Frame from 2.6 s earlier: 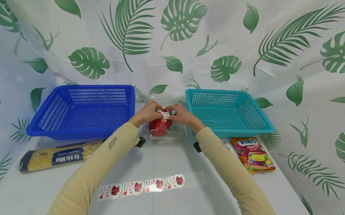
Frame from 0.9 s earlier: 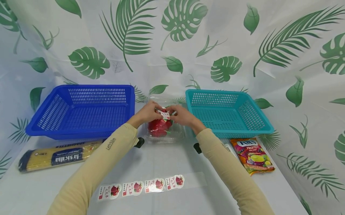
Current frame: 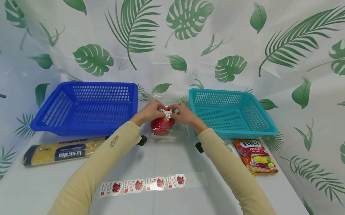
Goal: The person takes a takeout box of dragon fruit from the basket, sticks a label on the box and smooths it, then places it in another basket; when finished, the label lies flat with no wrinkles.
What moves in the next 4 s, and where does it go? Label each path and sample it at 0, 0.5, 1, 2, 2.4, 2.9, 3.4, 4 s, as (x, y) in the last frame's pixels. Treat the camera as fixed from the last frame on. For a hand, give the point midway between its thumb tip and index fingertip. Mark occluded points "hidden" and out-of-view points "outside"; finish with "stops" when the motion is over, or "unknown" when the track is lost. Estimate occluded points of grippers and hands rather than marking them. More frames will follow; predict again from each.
left hand: (171, 113) (171, 112) (172, 109) (161, 114) (161, 118) stops
right hand: (175, 112) (175, 112) (180, 107) (184, 117) (185, 120) (187, 120) (185, 120) (184, 119)

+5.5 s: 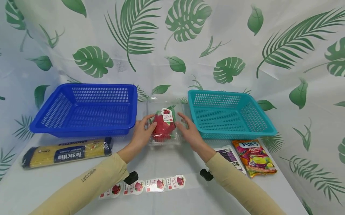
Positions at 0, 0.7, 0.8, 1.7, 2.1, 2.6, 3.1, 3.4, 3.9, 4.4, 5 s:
clear plastic box of dragon fruit: (165, 123) (168, 109) (168, 107) (176, 102) (176, 102) (183, 97) (201, 84) (206, 82) (208, 84) (220, 91) (226, 107)
dragon fruit label sticker: (167, 115) (171, 103) (172, 101) (179, 95) (180, 95) (187, 90) (207, 78) (211, 76) (213, 78) (224, 86) (229, 100)
left hand: (161, 118) (165, 106) (165, 104) (171, 97) (172, 97) (178, 93) (184, 101) (194, 114) (204, 117) stops
right hand: (183, 117) (189, 106) (190, 104) (197, 97) (197, 96) (205, 92) (225, 81) (230, 80) (232, 82) (243, 86) (246, 98)

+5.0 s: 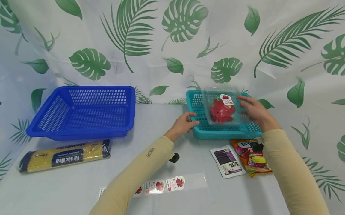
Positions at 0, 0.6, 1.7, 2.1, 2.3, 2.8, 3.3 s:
clear plastic box of dragon fruit: (224, 107) (224, 112) (221, 115) stops
dragon fruit label sticker: (226, 100) (225, 106) (224, 110) stops
right hand: (244, 98) (243, 104) (241, 113) stops

